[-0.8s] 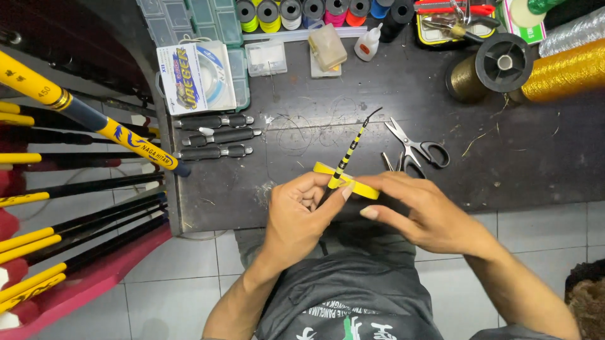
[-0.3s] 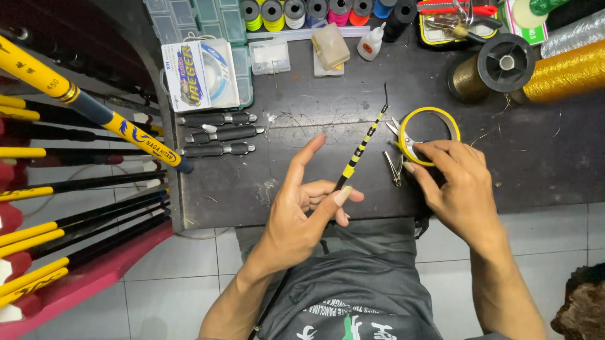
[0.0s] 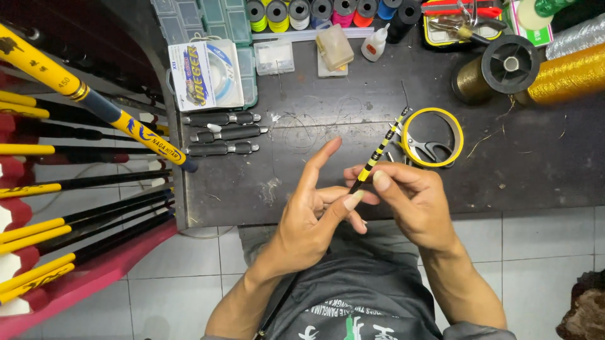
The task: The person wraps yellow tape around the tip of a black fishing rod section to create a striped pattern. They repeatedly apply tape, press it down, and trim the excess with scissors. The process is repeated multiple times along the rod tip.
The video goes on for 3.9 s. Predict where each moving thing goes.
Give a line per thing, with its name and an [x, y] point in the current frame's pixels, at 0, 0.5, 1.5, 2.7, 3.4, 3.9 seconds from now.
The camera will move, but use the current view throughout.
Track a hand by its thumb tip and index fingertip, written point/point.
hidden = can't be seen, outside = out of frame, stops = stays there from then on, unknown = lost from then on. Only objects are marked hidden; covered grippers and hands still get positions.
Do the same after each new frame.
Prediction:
black fishing rod section with yellow stripes: [360, 180] [370, 177] [353, 205] [350, 205] [352, 203] [357, 202]
left hand: [355, 197]/[337, 140] [354, 198]/[341, 142] [341, 246]/[332, 234] [341, 241]/[334, 232] [336, 234]/[345, 234] [342, 233]/[346, 232]
right hand: [377, 179]/[360, 179] [380, 175]/[363, 174] [372, 183]/[352, 180] [362, 192]/[352, 192] [367, 192]/[351, 189] [374, 179]/[366, 179]

